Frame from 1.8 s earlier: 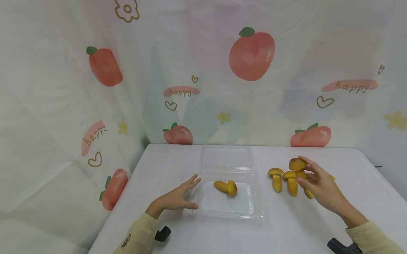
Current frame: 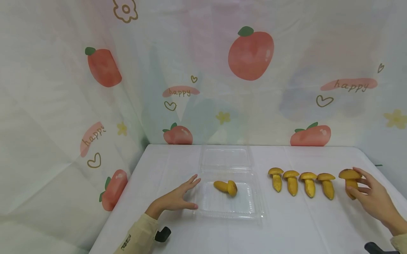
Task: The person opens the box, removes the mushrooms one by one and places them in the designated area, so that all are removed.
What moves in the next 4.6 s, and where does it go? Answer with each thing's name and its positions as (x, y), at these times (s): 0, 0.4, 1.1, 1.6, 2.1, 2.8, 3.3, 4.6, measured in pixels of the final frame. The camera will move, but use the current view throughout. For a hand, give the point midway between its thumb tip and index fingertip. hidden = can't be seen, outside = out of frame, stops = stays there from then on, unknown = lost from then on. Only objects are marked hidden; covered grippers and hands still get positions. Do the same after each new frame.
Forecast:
right hand: (355, 175) (357, 179) (355, 181) (354, 180) (356, 180) (352, 171) (319, 173) (268, 174)

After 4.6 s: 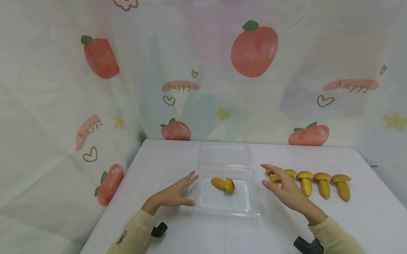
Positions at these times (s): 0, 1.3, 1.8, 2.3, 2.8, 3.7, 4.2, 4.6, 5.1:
yellow mushroom with brown cap: (224, 185) (224, 185) (224, 185) (226, 184) (230, 181) (252, 175) (265, 175) (274, 172) (291, 169)
right hand: (268, 172) (234, 183) (230, 186) (235, 184) (238, 175) (261, 164) (271, 164) (281, 165) (298, 163)

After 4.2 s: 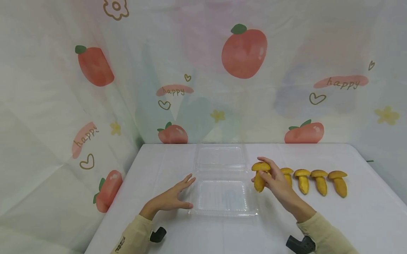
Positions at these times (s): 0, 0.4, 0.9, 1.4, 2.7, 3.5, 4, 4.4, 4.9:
yellow mushroom with brown cap: (260, 174) (269, 171) (285, 167) (304, 169) (340, 172) (358, 177) (360, 181) (359, 183) (357, 183)
right hand: (265, 163) (276, 164) (292, 161) (309, 163) (346, 165) (368, 170) (372, 176) (370, 178) (370, 179)

